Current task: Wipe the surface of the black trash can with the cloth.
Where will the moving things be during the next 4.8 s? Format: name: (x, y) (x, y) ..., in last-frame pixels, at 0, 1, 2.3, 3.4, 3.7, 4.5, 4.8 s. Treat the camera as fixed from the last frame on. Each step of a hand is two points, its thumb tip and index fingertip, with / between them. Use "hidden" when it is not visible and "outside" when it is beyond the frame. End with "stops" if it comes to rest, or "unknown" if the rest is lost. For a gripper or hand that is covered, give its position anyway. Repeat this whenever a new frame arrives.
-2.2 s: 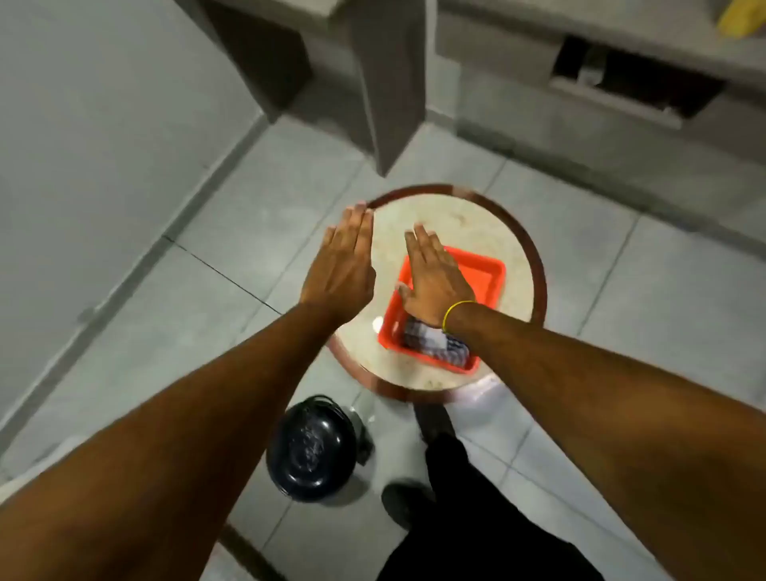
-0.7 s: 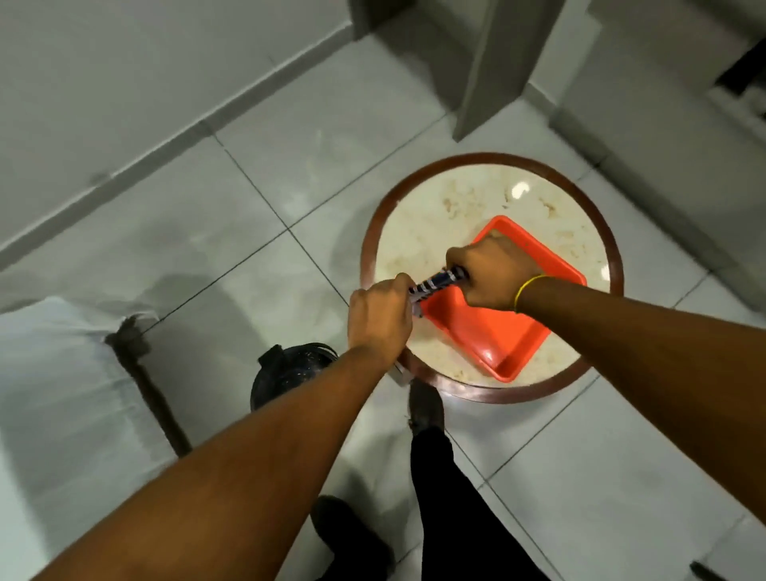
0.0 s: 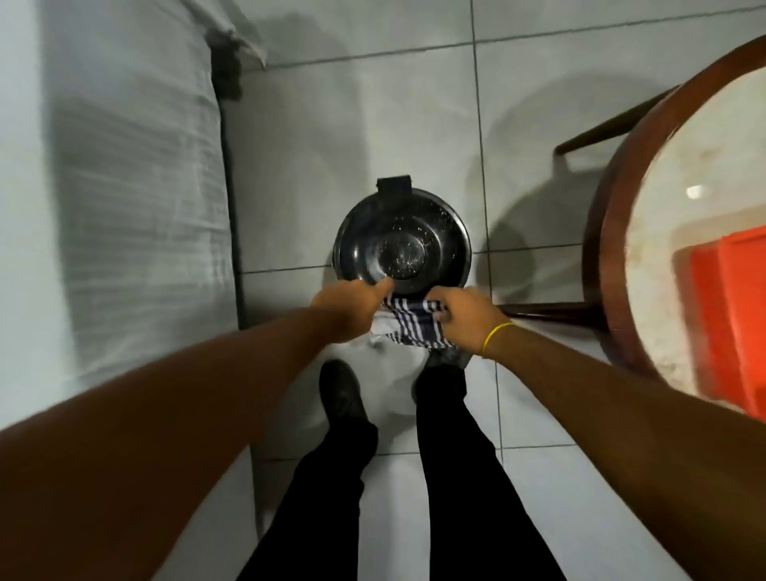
navy and white checkered cloth: (408, 322) (394, 273) (373, 265) (423, 226) (430, 226) (432, 270) (420, 225)
left hand: (370, 306)/(380, 290) (414, 175)/(403, 197) (413, 193)/(391, 204) (409, 186)/(391, 198) (405, 186)/(388, 199) (400, 185)/(385, 200) (397, 186)/(391, 186)
right hand: (447, 315)/(426, 304) (368, 307)/(357, 269) (346, 299)/(334, 266) (404, 212)/(422, 196) (416, 216)/(434, 204) (413, 282)/(448, 259) (395, 220)/(411, 197)

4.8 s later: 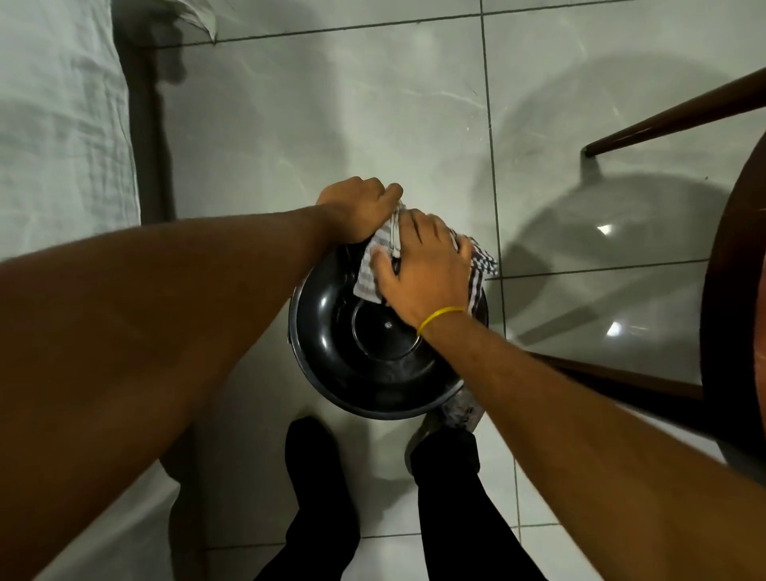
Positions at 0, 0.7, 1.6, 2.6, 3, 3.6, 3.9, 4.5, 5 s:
navy and white checkered cloth: (421, 258) (432, 286) (321, 357) (411, 320) (370, 319) (379, 389) (403, 369) (411, 380) (475, 392)
left hand: (385, 195)/(377, 195) (391, 201)/(377, 224) (395, 219)/(380, 234) (393, 220)/(377, 234) (392, 224)/(377, 237) (392, 218)/(378, 231) (389, 217)/(376, 232) (391, 325)/(379, 302) (435, 355)/(443, 345)
right hand: (381, 246)/(406, 212) (393, 291)/(418, 240) (309, 425)/(271, 394) (372, 325)/(409, 283) (326, 353)/(315, 299) (400, 425)/(346, 425) (387, 423)/(363, 378) (452, 340)/(445, 295) (565, 397)/(554, 380)

